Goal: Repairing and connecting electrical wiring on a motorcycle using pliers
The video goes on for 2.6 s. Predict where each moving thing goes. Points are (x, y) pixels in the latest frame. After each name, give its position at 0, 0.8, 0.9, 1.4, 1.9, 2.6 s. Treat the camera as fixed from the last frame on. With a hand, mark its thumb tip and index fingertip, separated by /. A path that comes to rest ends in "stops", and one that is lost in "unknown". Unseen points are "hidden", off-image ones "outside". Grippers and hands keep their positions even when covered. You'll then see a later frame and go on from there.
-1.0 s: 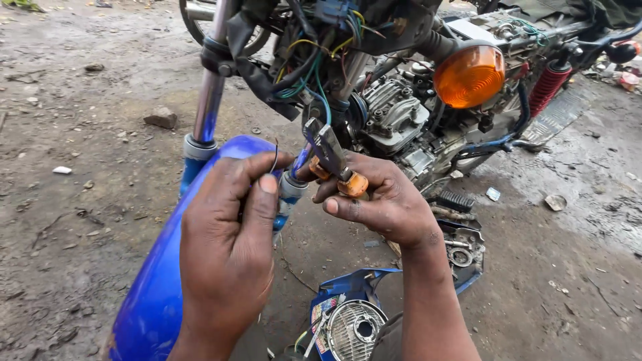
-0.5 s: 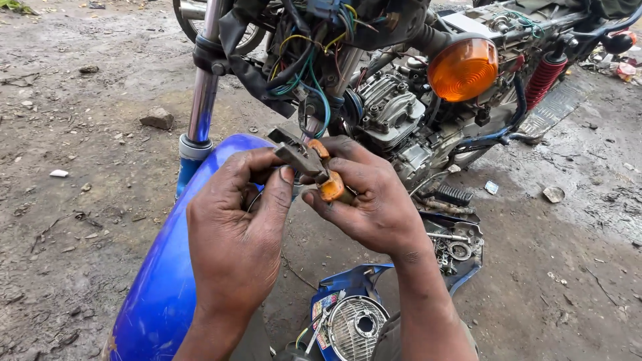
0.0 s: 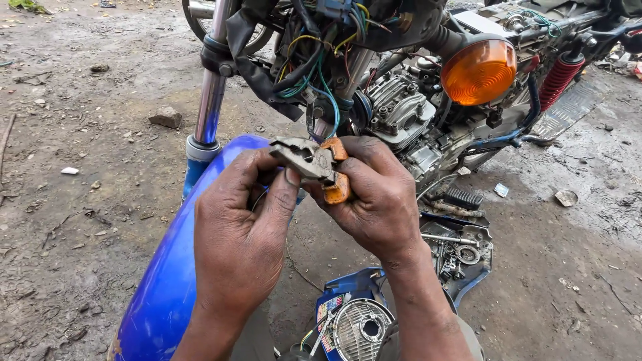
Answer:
pliers with orange handles: (320, 167) (311, 145) (321, 142) (333, 170) (338, 174) (299, 280)
short thin black wire piece: (261, 199) (282, 210) (285, 212) (301, 221) (290, 233) (279, 247)
left hand: (293, 174)/(301, 166) (354, 191)/(392, 142) (372, 200)/(428, 150) (291, 119)/(311, 97) (269, 145)/(288, 126) (278, 179)/(301, 165)
right hand: (308, 181)/(324, 163) (328, 216)/(320, 192) (337, 218)/(330, 185) (320, 186)/(353, 191) (328, 198)/(356, 194) (301, 295)/(321, 299)

